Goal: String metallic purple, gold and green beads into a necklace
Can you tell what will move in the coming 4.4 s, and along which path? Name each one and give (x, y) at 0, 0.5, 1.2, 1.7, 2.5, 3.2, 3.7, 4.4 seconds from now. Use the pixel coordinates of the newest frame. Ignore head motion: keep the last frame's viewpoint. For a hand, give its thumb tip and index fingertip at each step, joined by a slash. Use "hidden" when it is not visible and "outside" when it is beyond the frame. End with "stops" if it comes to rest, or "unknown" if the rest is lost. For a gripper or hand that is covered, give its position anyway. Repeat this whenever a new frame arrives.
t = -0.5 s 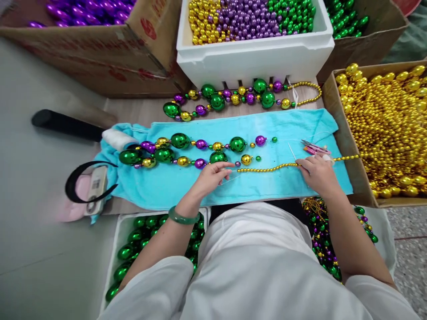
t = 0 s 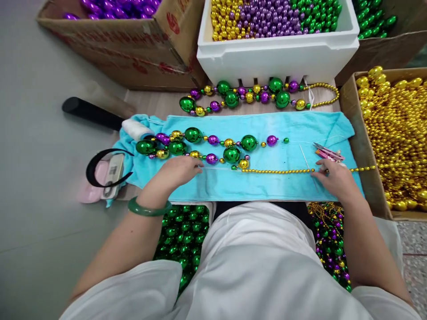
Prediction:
small gold bead strand: (280, 171) (285, 171) (294, 175) (268, 178) (254, 171) (285, 168) (273, 171) (270, 174)
left hand: (200, 170)/(203, 169) (215, 167)/(212, 164) (327, 173)/(318, 179) (290, 170)/(286, 175) (293, 170)/(292, 175) (256, 177)/(257, 166) (225, 173)/(225, 172) (230, 174)/(232, 171)
right hand: (315, 172)/(315, 166) (322, 173)/(320, 173) (313, 175)/(312, 164) (380, 148)/(378, 148) (344, 153)/(344, 147) (319, 171)/(322, 170) (314, 171)/(316, 172) (305, 176)/(309, 175)

